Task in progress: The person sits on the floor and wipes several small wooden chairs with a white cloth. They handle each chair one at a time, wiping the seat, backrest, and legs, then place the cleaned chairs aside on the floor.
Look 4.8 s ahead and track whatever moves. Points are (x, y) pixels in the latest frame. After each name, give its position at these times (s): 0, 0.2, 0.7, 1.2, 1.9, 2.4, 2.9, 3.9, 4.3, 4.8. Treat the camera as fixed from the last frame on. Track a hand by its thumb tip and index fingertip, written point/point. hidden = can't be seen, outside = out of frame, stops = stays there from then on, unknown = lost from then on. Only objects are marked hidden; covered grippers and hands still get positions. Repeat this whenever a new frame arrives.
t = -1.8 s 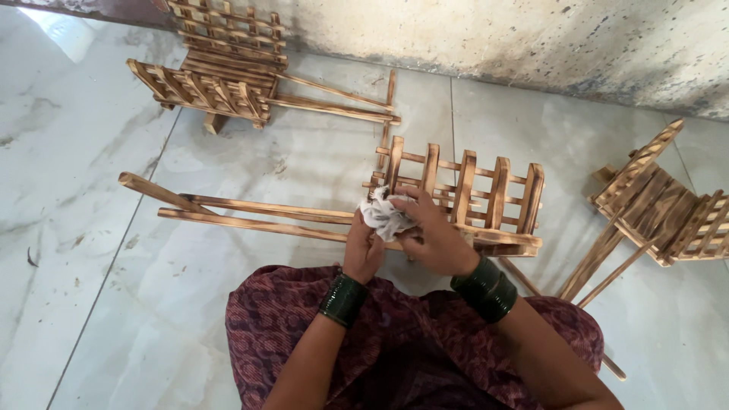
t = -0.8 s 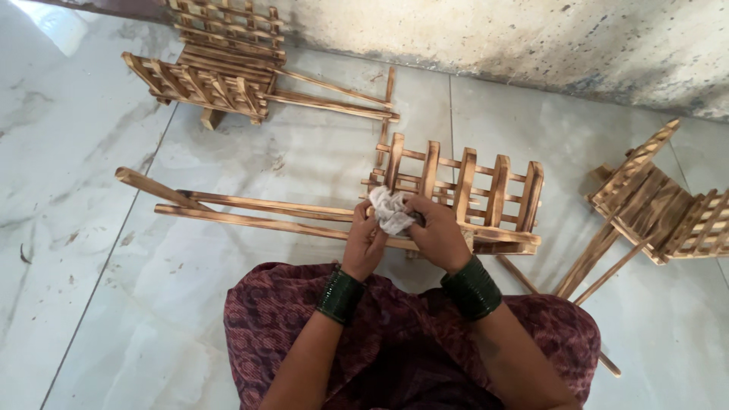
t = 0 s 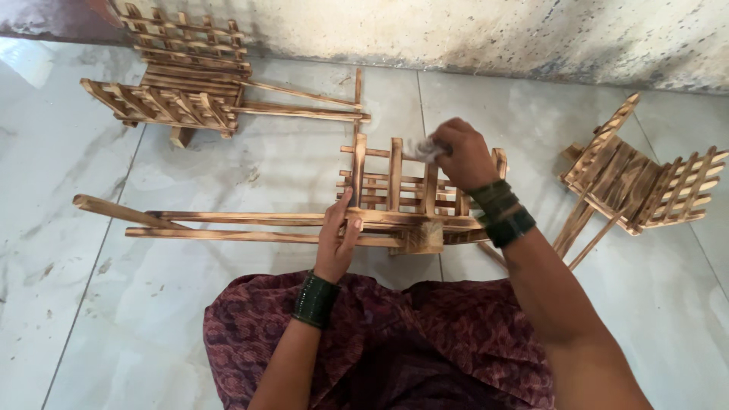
white cloth: (428, 149) (426, 179) (462, 200) (413, 155) (372, 210) (376, 220) (448, 185) (506, 200) (467, 218) (450, 226)
left hand: (357, 221)/(348, 191) (357, 220)/(348, 191) (356, 220)/(349, 191) (359, 220)/(371, 206) (358, 223)/(367, 202) (357, 221)/(357, 193) (357, 218)/(358, 195) (352, 209)/(356, 189) (353, 206)/(357, 185) (355, 208)/(361, 187)
right hand: (439, 155)/(434, 142) (435, 180)/(425, 170) (477, 197)/(469, 188) (420, 168)/(423, 149) (377, 218)/(385, 209) (383, 228)/(383, 210) (455, 189)/(450, 182) (516, 201)/(506, 187) (473, 210)/(460, 205) (455, 230)/(453, 213)

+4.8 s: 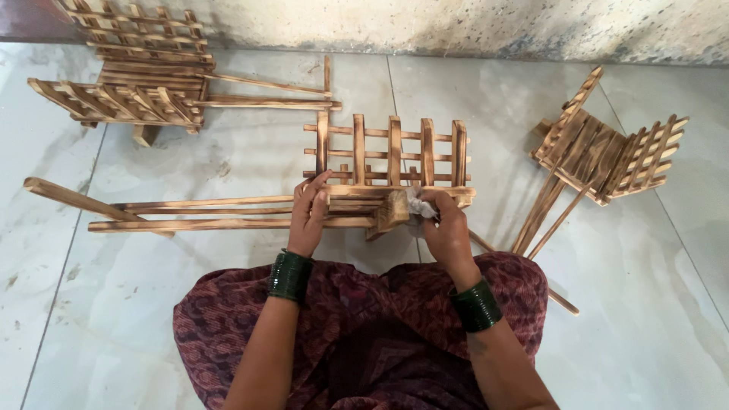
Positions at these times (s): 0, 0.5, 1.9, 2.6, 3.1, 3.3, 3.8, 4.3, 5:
wooden model cart with slatted sides and long shafts: (364, 191) (363, 194) (362, 182) (363, 180) stops
white cloth: (420, 207) (416, 236) (398, 221) (413, 210) (402, 221) (398, 225) (342, 197) (353, 201) (343, 199)
left hand: (324, 194)/(329, 173) (323, 195)/(329, 175) (319, 171)/(331, 173) (320, 169)/(332, 172) (320, 170)/(332, 173) (324, 167)/(335, 168) (326, 169)/(337, 168) (327, 172)/(337, 166) (325, 174)/(306, 142)
right hand: (426, 210)/(422, 194) (415, 235)/(412, 221) (400, 224)/(397, 211) (408, 218)/(407, 207) (393, 213)/(396, 205) (399, 235)/(391, 224) (356, 216)/(340, 197) (365, 226)/(350, 203) (360, 223)/(341, 200)

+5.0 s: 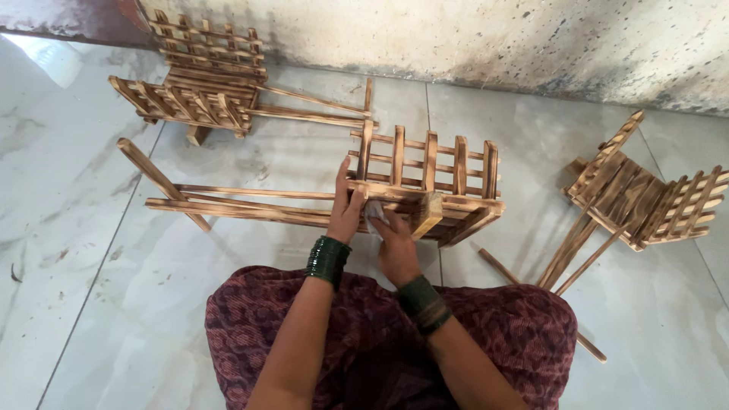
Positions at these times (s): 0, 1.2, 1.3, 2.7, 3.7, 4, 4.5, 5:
wooden model cart with slatted sides and long shafts: (401, 194) (410, 210) (409, 209) (400, 209) (394, 210) stops
white cloth: (375, 213) hidden hidden (446, 135) (514, 165) (518, 181) (507, 204) (495, 241)
left hand: (361, 187)/(348, 155) (361, 203)/(328, 175) (361, 204)/(329, 177) (359, 209)/(339, 181) (351, 208)/(335, 181) (350, 205)/(332, 179) (347, 205)/(330, 179) (350, 198)/(333, 174)
right hand: (388, 238)/(373, 214) (353, 173)/(356, 175) (355, 181)/(354, 183) (465, 129)/(449, 129) (536, 176)/(517, 167) (537, 191)/(520, 177) (528, 215)/(511, 203) (515, 245)/(503, 227)

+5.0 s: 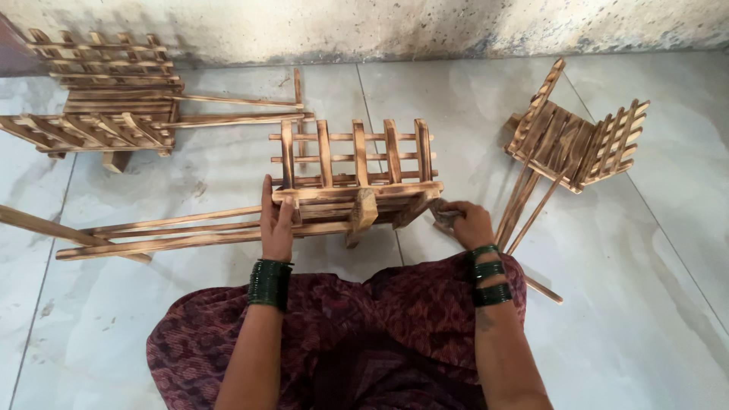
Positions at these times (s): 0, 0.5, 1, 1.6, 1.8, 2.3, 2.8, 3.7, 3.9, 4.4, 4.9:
wooden model cart with slatted sides and long shafts: (335, 198) (339, 202) (345, 205) (348, 232) (346, 230) (337, 190) (334, 188) (332, 200) stops
white cloth: (444, 212) (426, 223) hidden hidden hidden hidden hidden hidden hidden (454, 202) (445, 166)
left hand: (289, 199)/(267, 177) (294, 207)/(271, 182) (299, 219)/(276, 193) (303, 263)/(276, 232) (300, 253)/(277, 221) (309, 234)/(281, 205) (311, 223)/(290, 199) (316, 235)/(276, 223) (317, 238)/(276, 225) (327, 259)/(295, 231) (328, 250)/(310, 229)
right hand: (462, 212)/(449, 197) (422, 219)/(422, 207) (448, 207)/(440, 194) (458, 249)/(452, 226) (450, 258)/(445, 232) (431, 228)/(432, 204) (416, 218)/(421, 195) (410, 211)/(417, 214) (408, 214)/(416, 218) (443, 193)/(445, 196) (446, 169)/(461, 155)

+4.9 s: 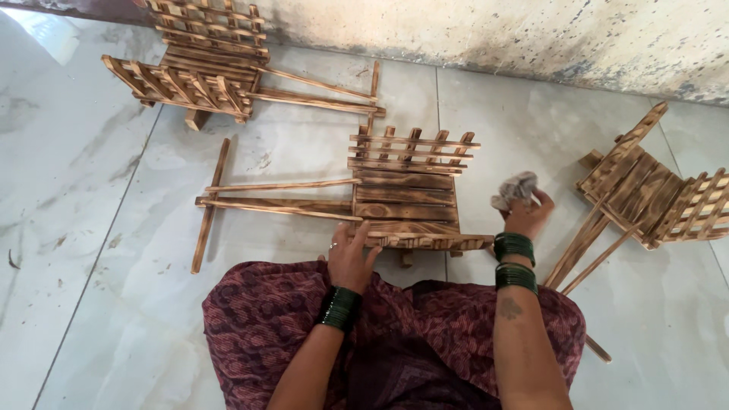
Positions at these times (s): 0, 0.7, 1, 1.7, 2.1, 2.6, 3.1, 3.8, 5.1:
wooden model cart with slatted sides and long shafts: (392, 199) (391, 201) (390, 196) (390, 197) (391, 198) (392, 198) (391, 199) (390, 199) (418, 192)
white cloth: (516, 191) (475, 151) (413, 147) (406, 160) (373, 182) (333, 209) (455, 217) (357, 199) (432, 218)
left hand: (376, 248)/(365, 224) (373, 246)/(373, 236) (370, 252)/(375, 238) (370, 257)/(376, 238) (372, 255)/(379, 231) (374, 258)/(376, 240) (374, 257)/(378, 235) (370, 244)/(372, 235) (289, 215)/(262, 176)
right hand: (517, 195)/(536, 184) (473, 146)/(487, 138) (406, 141)/(414, 139) (409, 169)/(400, 161) (438, 192)/(448, 190) (337, 214)/(332, 217) (453, 220)/(462, 217) (357, 198)/(358, 198) (437, 232)/(430, 222)

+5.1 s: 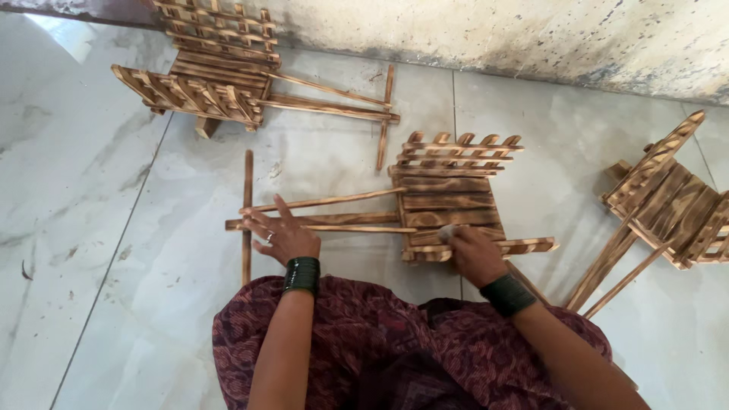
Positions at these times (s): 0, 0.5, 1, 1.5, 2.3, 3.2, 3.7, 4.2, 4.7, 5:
wooden model cart with slatted sides and long shafts: (433, 207) (461, 182) (467, 175) (469, 171) (473, 172) (474, 170) (471, 173) stops
white cloth: (448, 233) (485, 198) (527, 158) (430, 183) (421, 199) (349, 193) (423, 216) (316, 220) (350, 238) (354, 171)
left hand: (299, 229)/(272, 190) (299, 206)/(265, 194) (313, 208)/(303, 181) (324, 208)/(311, 176) (324, 207)/(311, 173) (321, 209)/(310, 177) (326, 208)/(313, 176) (301, 191)/(314, 175) (306, 191)/(318, 176) (322, 201)/(316, 178)
right hand: (453, 248)/(445, 237) (495, 208)/(481, 200) (537, 184)/(525, 165) (433, 190)/(430, 182) (428, 210)/(414, 192) (347, 217)/(337, 198) (421, 223)/(420, 211) (331, 230)/(313, 215) (362, 240)/(347, 226) (366, 181)/(353, 162)

